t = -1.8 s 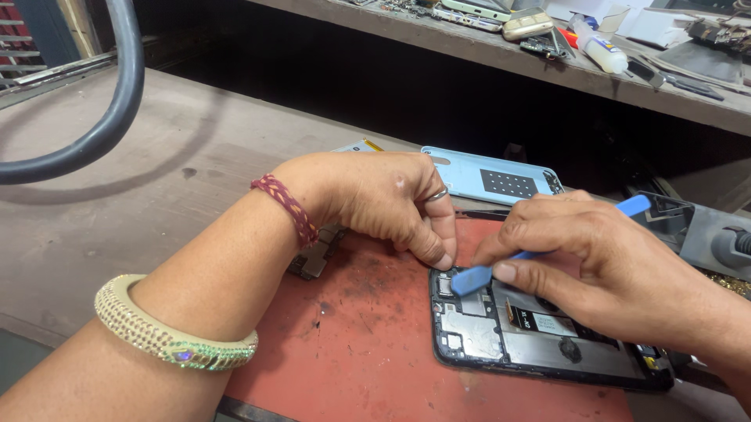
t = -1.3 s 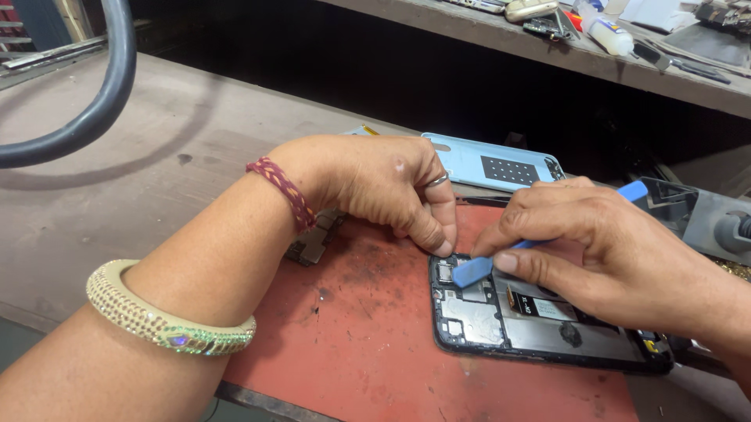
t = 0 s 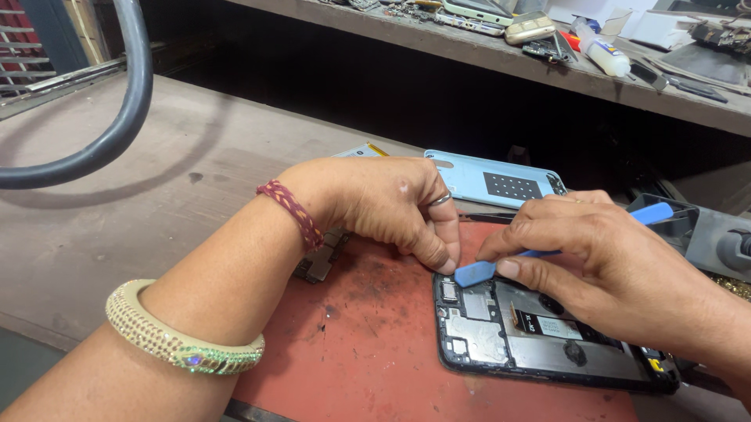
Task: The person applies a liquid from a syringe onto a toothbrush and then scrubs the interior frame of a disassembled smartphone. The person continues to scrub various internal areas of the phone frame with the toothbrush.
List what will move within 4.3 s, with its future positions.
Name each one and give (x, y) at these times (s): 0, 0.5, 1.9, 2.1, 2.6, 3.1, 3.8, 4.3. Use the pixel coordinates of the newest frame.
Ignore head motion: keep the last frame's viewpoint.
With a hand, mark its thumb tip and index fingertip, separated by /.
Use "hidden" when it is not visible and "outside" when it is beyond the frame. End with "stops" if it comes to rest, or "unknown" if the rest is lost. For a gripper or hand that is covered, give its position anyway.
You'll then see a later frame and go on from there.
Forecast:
blue plastic pry tool: (563, 244) (560, 247) (570, 249) (566, 256) (567, 256) (572, 242) (558, 250) (552, 260)
right hand: (503, 272)/(492, 269) (506, 275)/(493, 269) (506, 272)/(503, 269) (497, 281)/(492, 275) (499, 284)/(491, 277) (508, 259)/(498, 251) (497, 274)/(485, 272) (501, 297)/(489, 284)

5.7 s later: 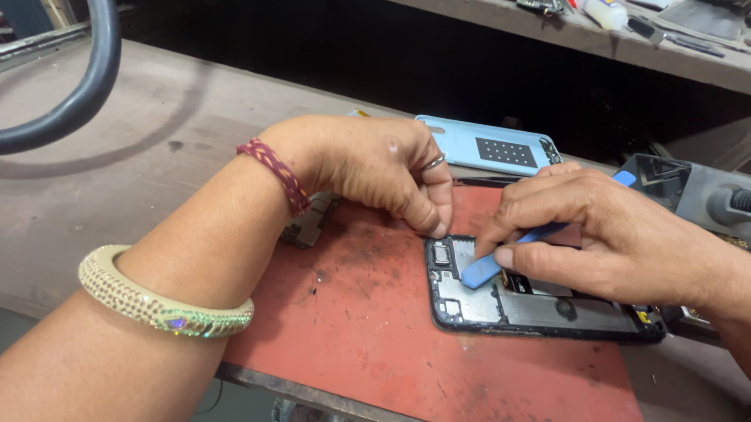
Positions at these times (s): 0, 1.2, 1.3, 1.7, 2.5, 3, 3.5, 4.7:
blue plastic pry tool: (549, 227) (551, 215) (543, 214) (578, 206) (575, 208) (578, 214) stops
right hand: (500, 262)/(482, 258) (491, 236)/(469, 226) (487, 238)/(461, 225) (517, 232)/(487, 225) (521, 241)/(495, 227) (520, 246)/(495, 231) (518, 244)/(486, 234) (524, 237)/(493, 226)

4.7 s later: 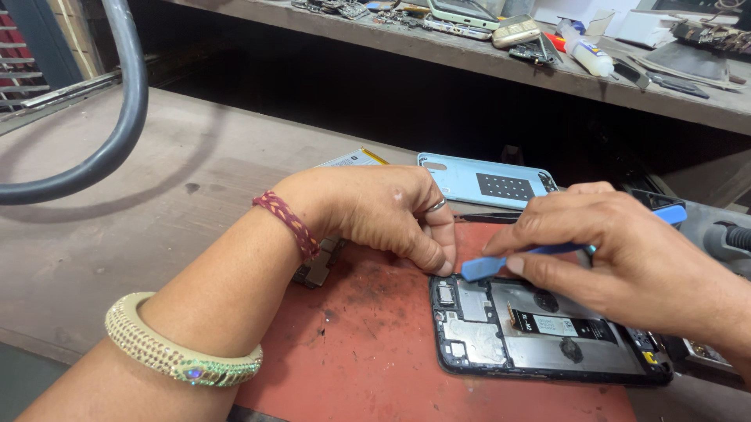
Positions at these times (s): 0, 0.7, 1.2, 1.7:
right hand: (521, 269)/(491, 258) (507, 287)/(487, 277) (511, 277)/(490, 264) (514, 279)/(492, 274)

